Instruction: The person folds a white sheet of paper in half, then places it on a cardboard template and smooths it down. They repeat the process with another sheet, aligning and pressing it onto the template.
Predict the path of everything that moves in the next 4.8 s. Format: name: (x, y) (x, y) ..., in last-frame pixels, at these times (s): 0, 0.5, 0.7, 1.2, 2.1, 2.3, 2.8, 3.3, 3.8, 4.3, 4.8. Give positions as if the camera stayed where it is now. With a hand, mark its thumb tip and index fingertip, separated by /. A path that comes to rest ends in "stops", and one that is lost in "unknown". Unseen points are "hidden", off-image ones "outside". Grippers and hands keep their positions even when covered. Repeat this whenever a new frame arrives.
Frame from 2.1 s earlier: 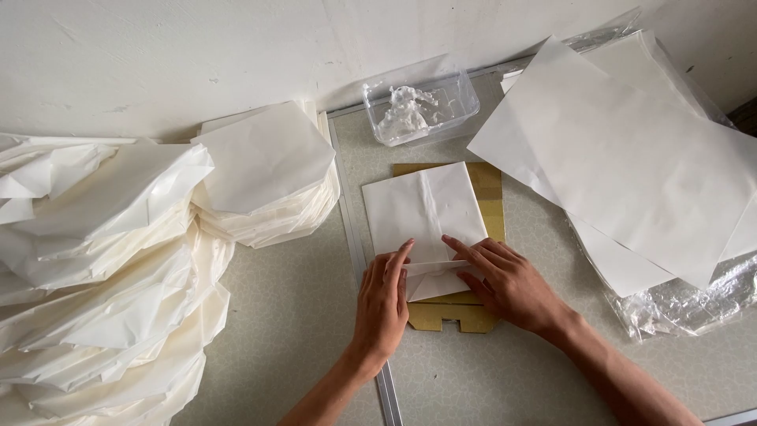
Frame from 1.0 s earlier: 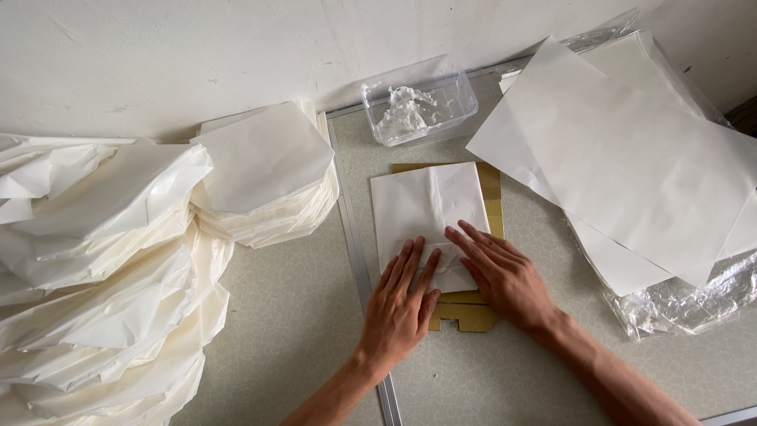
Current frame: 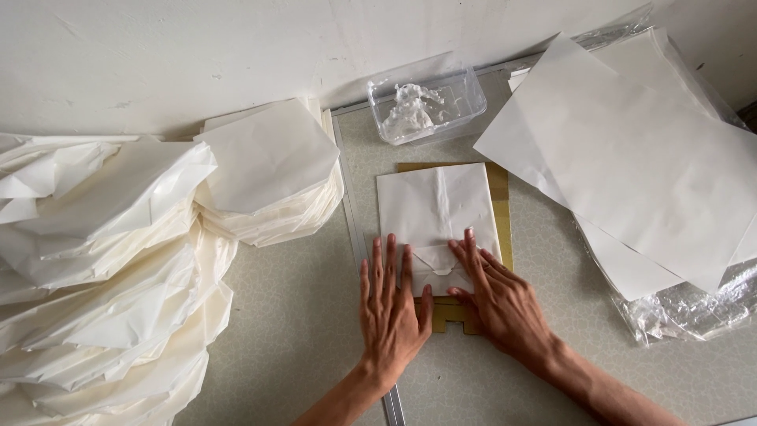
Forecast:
left hand: (428, 286)/(406, 244) (444, 294)/(428, 249) (448, 298)/(433, 251) (447, 300)/(436, 259) (426, 281)/(434, 268) (431, 280)/(433, 266) (437, 285)/(434, 262) (440, 279)/(431, 253) (428, 270)/(428, 256) (434, 277)/(431, 256) (435, 295)/(436, 286)
right hand: (448, 292)/(466, 234) (446, 298)/(464, 238) (444, 310)/(474, 248) (461, 273)/(493, 223) (470, 277)/(443, 278) (474, 274)/(446, 275) (461, 278)/(434, 279) (462, 271)/(439, 267) (458, 274)/(439, 258) (448, 307)/(430, 295) (453, 293)/(436, 273)

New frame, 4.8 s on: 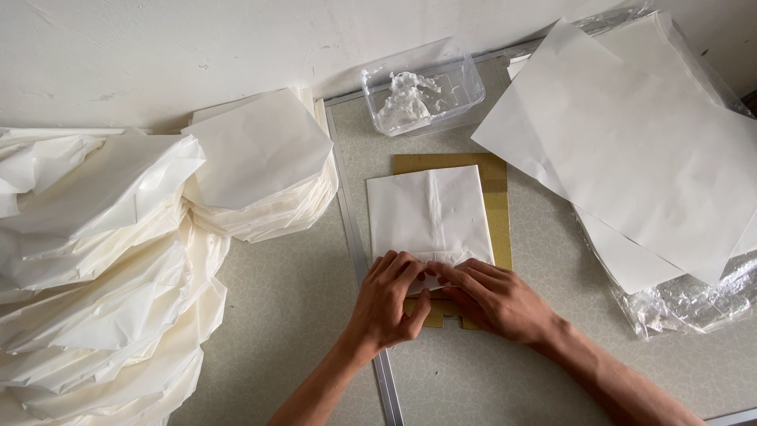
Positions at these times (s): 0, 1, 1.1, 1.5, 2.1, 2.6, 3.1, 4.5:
left hand: (431, 291)/(432, 282) (441, 294)/(432, 287) (442, 292)/(431, 286) (443, 287)/(429, 286) (443, 291)/(431, 283) (440, 290)/(432, 281) (440, 289)/(421, 243) (429, 288)/(426, 258)
right hand: (449, 289)/(432, 269) (450, 290)/(436, 264) (449, 289)/(437, 266) (448, 288)/(434, 272) (449, 290)/(435, 267) (447, 288)/(436, 261) (446, 293)/(444, 241) (467, 276)/(456, 240)

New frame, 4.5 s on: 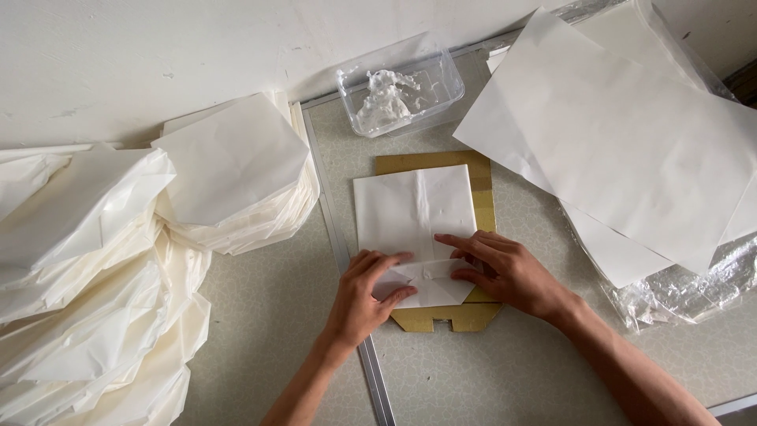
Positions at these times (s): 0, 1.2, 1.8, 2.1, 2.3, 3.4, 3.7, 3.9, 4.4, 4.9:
folded white paper bag: (416, 234) (438, 217) (463, 301) (442, 282) (430, 277) (430, 265) (426, 262) (421, 269) (456, 188) (207, 188)
left hand: (418, 287)/(413, 257) (404, 287)/(405, 265) (378, 261)/(372, 232) (379, 262)/(348, 217) (365, 254)/(338, 219) (357, 253)/(361, 263) (350, 257)/(353, 266) (343, 260)/(346, 270) (330, 261)/(361, 241) (350, 256)/(381, 264)
right hand: (454, 274)/(442, 238) (520, 218)/(510, 185) (518, 223)/(520, 174) (512, 217)/(506, 170) (503, 234)/(505, 166) (512, 226)/(523, 169) (510, 228)/(519, 175) (507, 229)/(518, 179) (549, 194)/(582, 132) (286, 203)/(196, 218)

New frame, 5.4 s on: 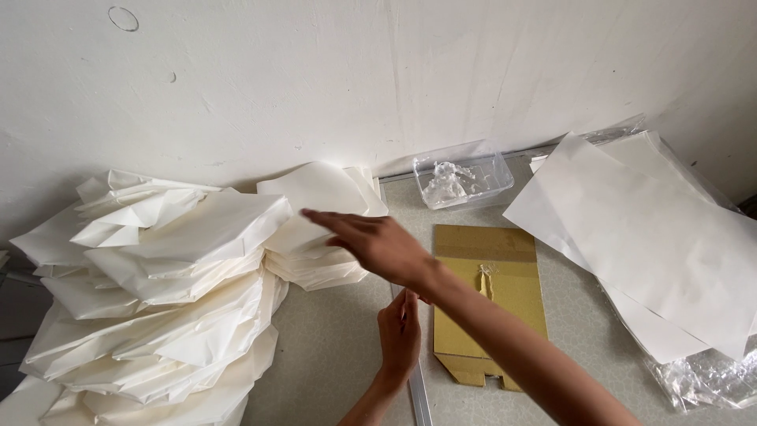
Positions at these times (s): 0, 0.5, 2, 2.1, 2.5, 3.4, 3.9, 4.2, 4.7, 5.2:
yellow-brown cardboard template: (488, 301) (488, 301) (531, 362) (518, 344) (485, 298) (472, 312) (475, 287) (469, 305) (484, 309) (482, 307)
white paper sheet: (653, 238) (653, 238) (517, 289) (482, 311) (488, 295) (479, 310) (485, 316) (489, 316) (489, 341) (488, 331)
right hand: (331, 238)/(306, 215) (547, 267)/(547, 234) (542, 370)/(545, 356) (544, 381)/(544, 359) (559, 303)/(558, 252) (516, 305)/(522, 258) (528, 281)/(530, 241) (516, 299)/(529, 250) (526, 294)/(532, 255) (517, 299)/(531, 254)

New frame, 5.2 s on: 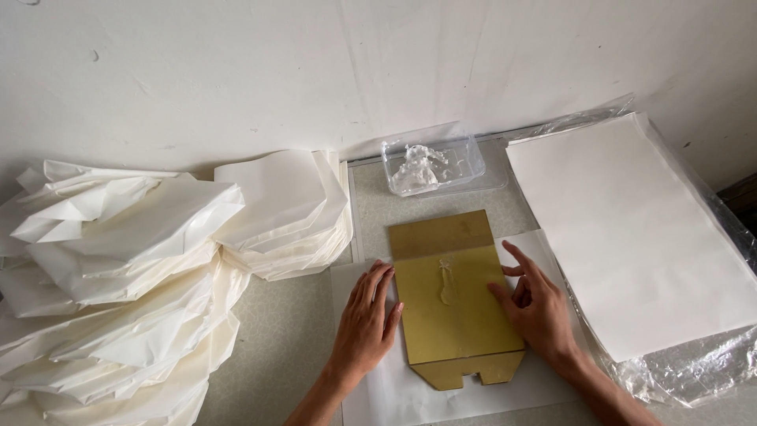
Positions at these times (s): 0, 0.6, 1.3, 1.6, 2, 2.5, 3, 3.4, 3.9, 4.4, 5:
yellow-brown cardboard template: (455, 297) (453, 292) (445, 290) (449, 281) stops
white paper sheet: (457, 331) (457, 331) (457, 331) (457, 331) (449, 327) (442, 330) (443, 331) (445, 330) (447, 331) (444, 323) (439, 316)
left hand: (400, 303)/(393, 272) (401, 301)/(389, 267) (400, 300)/(383, 264) (400, 300)/(383, 264) (384, 300)/(383, 265) (386, 300)/(384, 265) (388, 300)/(385, 265) (396, 298)/(391, 266) (397, 297)/(391, 264) (450, 274)/(467, 251) (455, 253)/(467, 238)
right hand: (492, 289)/(508, 244) (494, 286)/(505, 243) (490, 291)/(491, 256) (511, 274)/(517, 238) (526, 271)/(541, 223) (507, 280)/(507, 242) (471, 311)/(469, 260) (469, 311)/(469, 261) (455, 313)/(463, 260) (464, 289)/(475, 241) (490, 306)/(502, 225)

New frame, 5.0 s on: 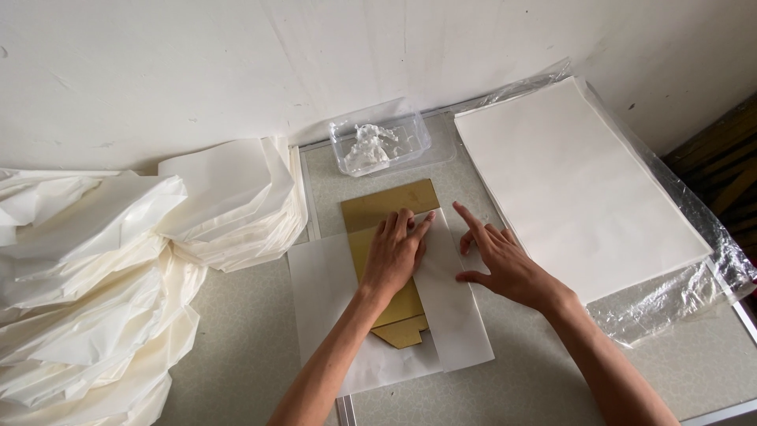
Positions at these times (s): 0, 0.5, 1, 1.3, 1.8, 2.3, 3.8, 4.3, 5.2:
left hand: (418, 237)/(429, 221) (423, 240)/(428, 211) (430, 256)/(427, 225) (472, 335)/(462, 285) (510, 410)/(513, 377) (431, 247)/(446, 232) (438, 261)/(444, 232) (512, 415)/(487, 328) (322, 286)/(298, 269)
right hand: (453, 286)/(459, 206) (484, 352)/(444, 242) (450, 256)/(443, 204) (450, 257)/(437, 205) (450, 261)/(436, 207) (452, 243)/(470, 185) (452, 262)/(443, 210) (453, 263)/(439, 218) (440, 268)/(424, 236)

